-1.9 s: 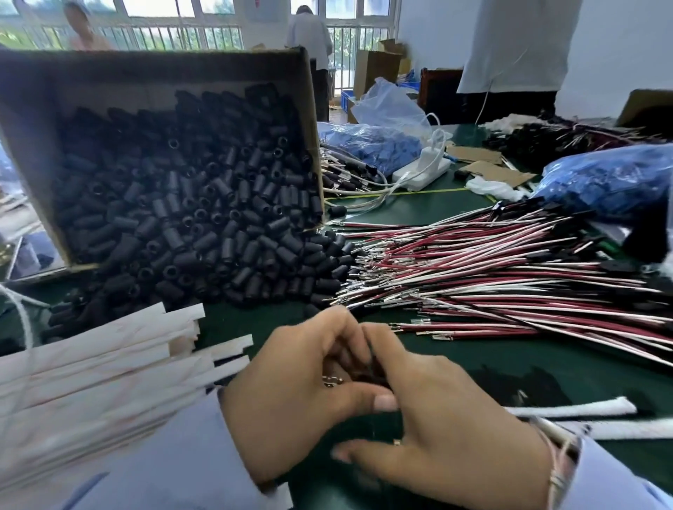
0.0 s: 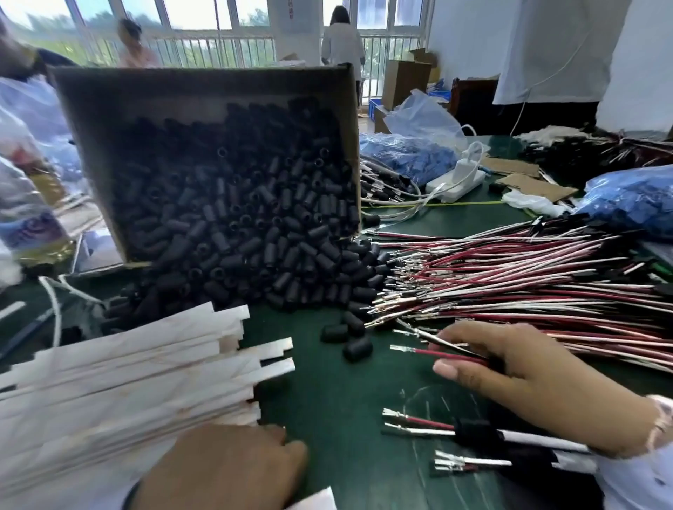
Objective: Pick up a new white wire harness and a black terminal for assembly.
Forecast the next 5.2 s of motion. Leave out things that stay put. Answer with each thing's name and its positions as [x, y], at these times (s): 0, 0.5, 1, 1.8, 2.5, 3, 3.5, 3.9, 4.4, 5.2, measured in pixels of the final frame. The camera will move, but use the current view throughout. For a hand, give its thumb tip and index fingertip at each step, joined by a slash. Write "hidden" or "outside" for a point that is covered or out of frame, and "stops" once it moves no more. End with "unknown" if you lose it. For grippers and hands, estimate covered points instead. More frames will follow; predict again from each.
red, white and black wire harness: [484, 360] [442, 331] [467, 347] [465, 359] [412, 329] [246, 397] [344, 330] [373, 320] [436, 326] [444, 332]
flat white sleeve: hidden [342, 309] [357, 321] [359, 328] [336, 326] [189, 389] [369, 345] [476, 319] [598, 358] [653, 390]
black cylindrical terminal cap: [357, 349] [357, 349] [357, 349] [357, 349] [357, 349] [357, 349] [357, 349] [357, 349] [363, 348] [373, 326]
right hand: [441, 367]/[438, 365] [401, 323]/[380, 326] [407, 334]/[394, 322] [413, 342]/[389, 322] [437, 345]/[422, 341] [388, 428]/[388, 414] unknown

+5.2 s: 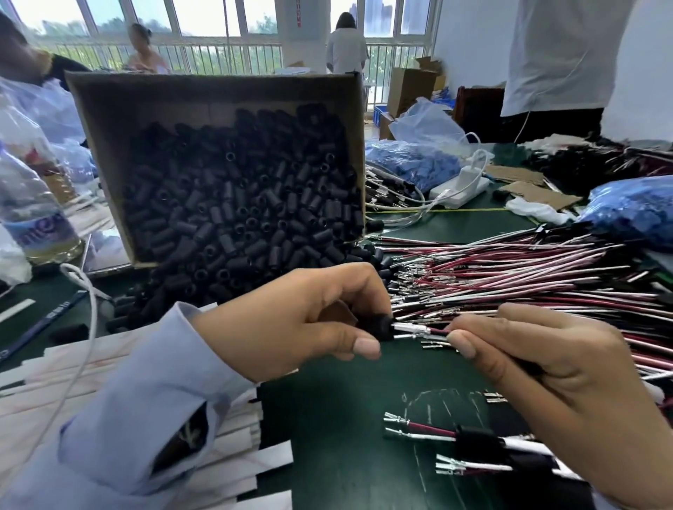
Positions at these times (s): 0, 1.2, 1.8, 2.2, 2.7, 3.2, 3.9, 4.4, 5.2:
red, white and black wire harness: [447, 334] [441, 322] [394, 359] [393, 360] [403, 339] [411, 364] [435, 377] [441, 364] [449, 367]
flat white sleeve: [652, 393] [645, 396] [604, 398] [596, 405] [614, 408] [600, 406] [585, 410] [586, 398] [618, 377]
black cylindrical terminal cap: [376, 328] [374, 345] [351, 361] [358, 347] [366, 328] [386, 357] [399, 368] [414, 359] [488, 367]
left hand: [382, 346]/[387, 322] [369, 351]/[381, 347] [353, 352]/[358, 346] unknown
right hand: [460, 339]/[443, 313] [457, 329]/[422, 300] [405, 358]/[383, 355] [394, 359]/[374, 377] [415, 339]/[398, 363] [422, 373]/[391, 338] [404, 393]/[382, 322] [392, 381]/[399, 292] [484, 381]/[476, 353]

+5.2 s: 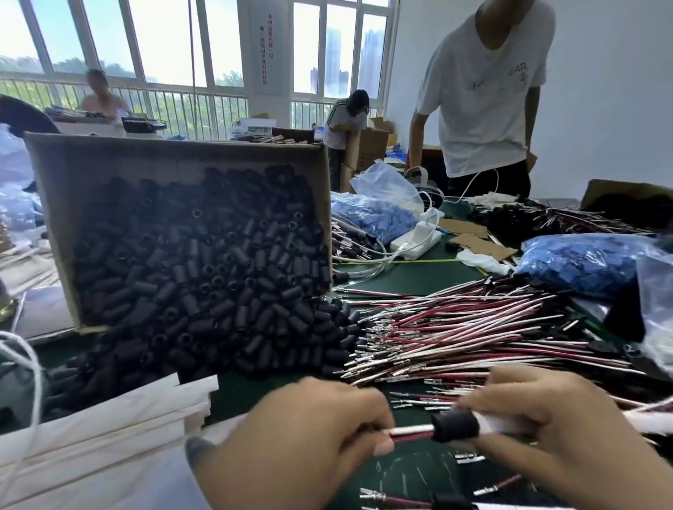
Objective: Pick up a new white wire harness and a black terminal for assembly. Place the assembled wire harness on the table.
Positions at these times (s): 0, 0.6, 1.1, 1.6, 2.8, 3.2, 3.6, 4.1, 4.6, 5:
red, white and black wire harness: [421, 431] [493, 466] [500, 494] outside stops
flat white sleeve: [568, 424] [542, 461] [532, 473] [608, 492] stops
black cylindrical terminal cap: [455, 425] [441, 476] [454, 506] [447, 509] stops
red, white and black wire harness: hidden hidden [602, 392] [519, 431] hidden hidden hidden [410, 411] [418, 425] [416, 434]
flat white sleeve: hidden hidden hidden hidden hidden hidden hidden [306, 387] [306, 395] [302, 412]
left hand: [406, 425]/[400, 414] [441, 495]/[443, 446] outside outside/[431, 499] unknown
right hand: [455, 452]/[445, 421] [647, 451]/[599, 401] [613, 377]/[621, 409] [512, 447]/[541, 468] unknown

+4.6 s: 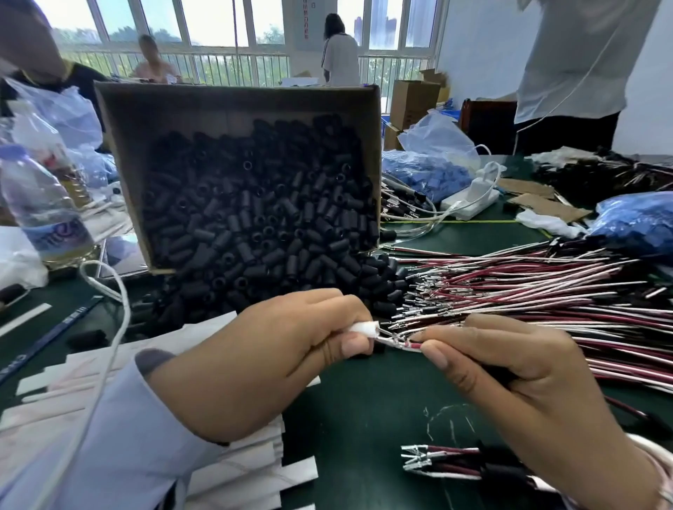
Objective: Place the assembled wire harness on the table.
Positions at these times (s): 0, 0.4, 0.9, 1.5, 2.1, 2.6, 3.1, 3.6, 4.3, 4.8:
red, white and black wire harness: [484, 366] [481, 374] [486, 378] [426, 345] [281, 362] [382, 326] [431, 342] [472, 355] [453, 382] [454, 395]
flat white sleeve: [364, 329] [357, 349] [361, 352] [347, 333] [229, 348] [521, 334] [655, 434] [668, 430] [662, 460] hidden
black cylindrical terminal cap: hidden hidden hidden hidden hidden hidden hidden [384, 340] [443, 383] [484, 402]
left hand: [375, 332]/[376, 347] [365, 350]/[374, 351] [371, 356]/[374, 356] [366, 332]/[323, 344] [482, 385]/[425, 361] [385, 325]/[358, 343] [441, 341]/[418, 332] [390, 348]/[395, 331] [440, 374]/[435, 372] [442, 395]/[423, 385]
right hand: [430, 353]/[407, 340] [424, 363]/[402, 357] [424, 362]/[402, 358] [448, 368]/[421, 350] [405, 414]/[395, 371] [601, 370]/[589, 369] [419, 348]/[399, 329] [429, 351]/[416, 339] [407, 422]/[395, 302] [497, 412]/[498, 408]

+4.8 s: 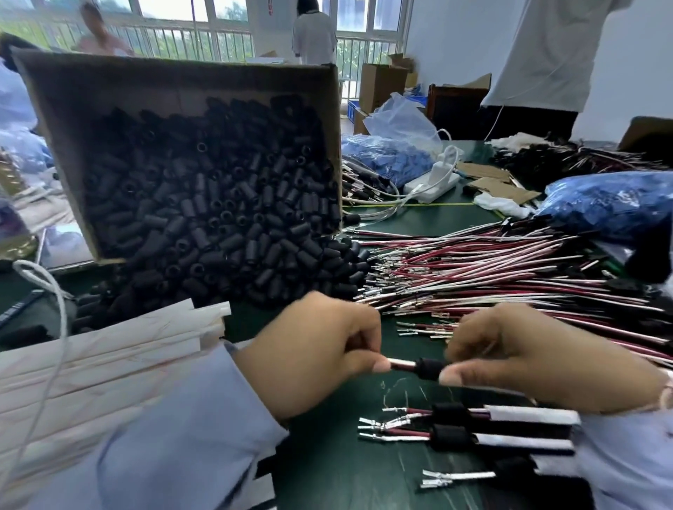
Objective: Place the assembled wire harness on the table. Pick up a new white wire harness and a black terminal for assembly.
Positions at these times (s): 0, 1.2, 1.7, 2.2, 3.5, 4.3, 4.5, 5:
red, white and black wire harness: [405, 365] [477, 431] [454, 431] stops
flat white sleeve: hidden [550, 427] [502, 427] stops
black cylindrical terminal cap: [431, 369] hidden [421, 436] stops
red, white and black wire harness: hidden [521, 303] [533, 295] [425, 295] [485, 313] [407, 357] [410, 321] [342, 317]
flat white sleeve: hidden hidden hidden [331, 311] [364, 284] [258, 329] [222, 313] [462, 321]
left hand: [394, 366]/[376, 358] outside/[457, 485] unknown
right hand: [440, 377]/[445, 374] [490, 322]/[493, 307] [524, 303]/[501, 305] [407, 289]/[404, 308] [427, 304]/[420, 280] [406, 372]/[410, 382] [438, 334]/[433, 347] [539, 337]/[512, 299]

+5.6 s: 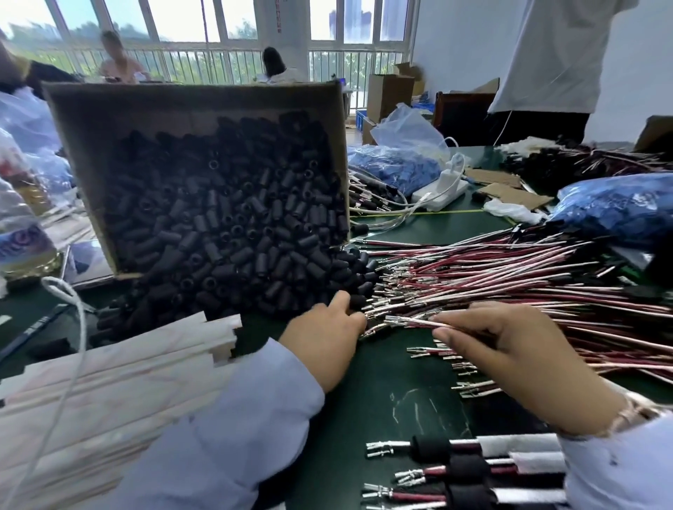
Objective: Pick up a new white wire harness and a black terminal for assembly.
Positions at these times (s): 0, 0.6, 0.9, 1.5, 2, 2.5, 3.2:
red, white and black wire harness: [447, 328] [410, 329] [408, 331] [415, 325] [417, 317] [422, 308] [423, 380]
flat white sleeve: [510, 355] [598, 403] [593, 404] [603, 400] [599, 399] [613, 400] [601, 425]
black cylindrical terminal cap: [346, 326] [350, 318] [355, 312] [366, 302] [368, 285] [371, 277] [407, 365]
left hand: [337, 341]/[353, 326] [349, 327]/[368, 315] [365, 317]/[381, 300] [354, 301]/[378, 293] [365, 297]/[375, 276] [379, 295]/[382, 272] [447, 377]/[395, 366]
right hand: [433, 330]/[419, 325] [415, 334]/[390, 316] [421, 339]/[396, 316] [427, 331]/[413, 316] [424, 325]/[404, 294] [421, 323]/[400, 274] [382, 403]/[384, 362]

